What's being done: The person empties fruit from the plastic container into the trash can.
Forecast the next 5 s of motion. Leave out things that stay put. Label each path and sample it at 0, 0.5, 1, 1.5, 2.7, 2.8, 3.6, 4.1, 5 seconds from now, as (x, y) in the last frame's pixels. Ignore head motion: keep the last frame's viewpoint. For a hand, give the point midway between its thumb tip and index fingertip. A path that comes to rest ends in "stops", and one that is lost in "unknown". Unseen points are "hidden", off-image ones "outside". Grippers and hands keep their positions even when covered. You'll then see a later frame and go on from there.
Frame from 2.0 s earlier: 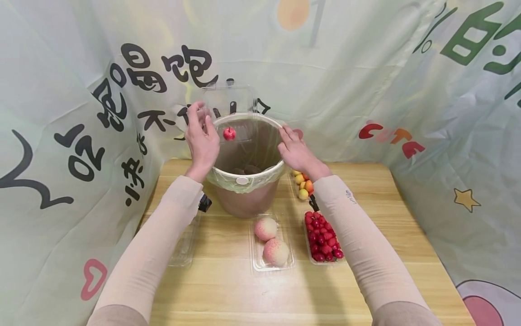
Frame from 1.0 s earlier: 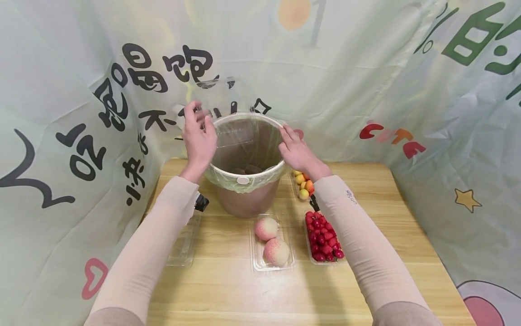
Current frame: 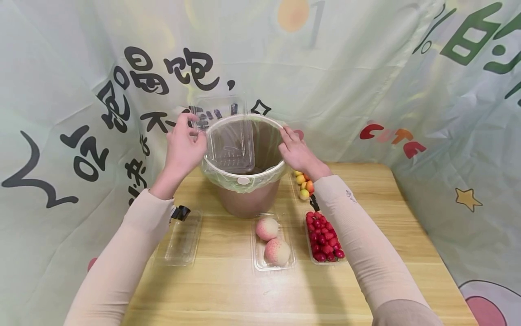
clear plastic container: (224, 136) (221, 150) (212, 162) (214, 186) (219, 230) (220, 233) (225, 250) stops
left hand: (203, 126) (201, 141) (191, 156) (193, 178) (205, 223) (207, 226) (211, 240) (208, 242) (221, 230)

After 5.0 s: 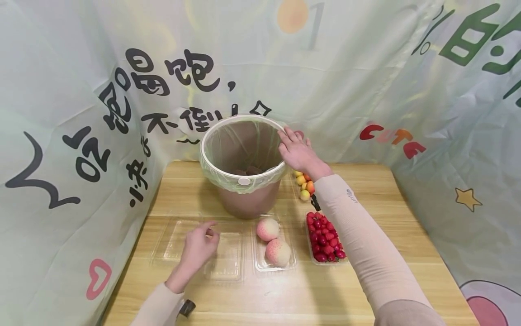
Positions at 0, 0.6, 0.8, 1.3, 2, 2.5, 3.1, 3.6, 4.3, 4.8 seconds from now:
clear plastic peach container: (274, 243) (274, 243) (274, 243) (275, 243) (276, 242) (275, 242) (266, 237) (266, 234) (268, 226) (264, 210)
left hand: (222, 230) (257, 235) (257, 235) (258, 236) (260, 238) (257, 237) (247, 230) (246, 226) (245, 215) (240, 203)

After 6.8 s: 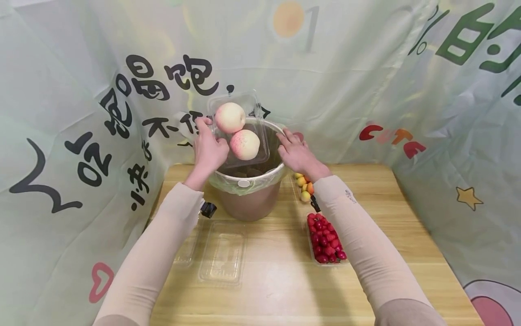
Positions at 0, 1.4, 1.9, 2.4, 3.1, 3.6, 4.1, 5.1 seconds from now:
clear plastic peach container: (237, 131) (228, 130) (227, 130) (225, 128) (226, 120) (227, 122) (226, 119) (241, 141)
left hand: (218, 131) (212, 132) (210, 132) (208, 133) (208, 130) (209, 129) (209, 126) (222, 143)

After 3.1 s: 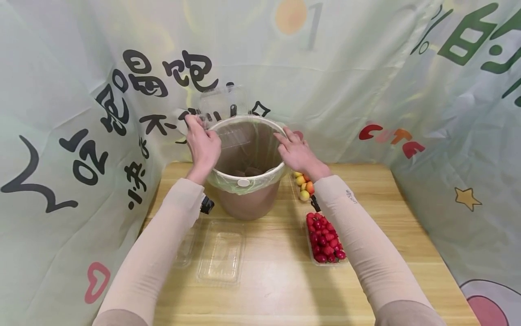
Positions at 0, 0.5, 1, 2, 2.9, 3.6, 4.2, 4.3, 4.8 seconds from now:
clear plastic peach container: (225, 119) (227, 120) (226, 117) (241, 139) (254, 168) (264, 198) (272, 222) (274, 225) (276, 236)
left hand: (208, 128) (209, 127) (209, 125) (222, 141) (239, 171) (248, 200) (257, 218) (259, 221) (263, 233)

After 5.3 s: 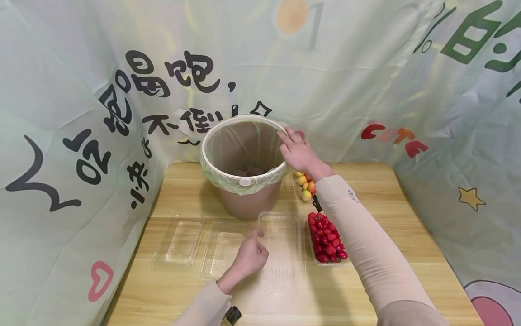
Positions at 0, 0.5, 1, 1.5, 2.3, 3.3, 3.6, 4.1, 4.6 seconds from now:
left hand: (268, 244) (268, 251) (267, 250) (267, 250) (263, 245) (198, 144) (210, 130) (219, 135) (220, 135)

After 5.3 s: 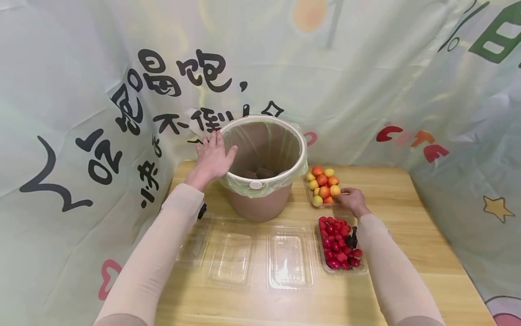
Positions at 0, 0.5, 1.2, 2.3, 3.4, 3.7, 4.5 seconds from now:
clear container of yellow and orange fruit: (323, 187) (325, 184) (328, 164) (330, 130) (288, 117) (282, 117) (279, 117)
right hand: (344, 195) (347, 192) (351, 172) (356, 138) (316, 124) (313, 122) (307, 119)

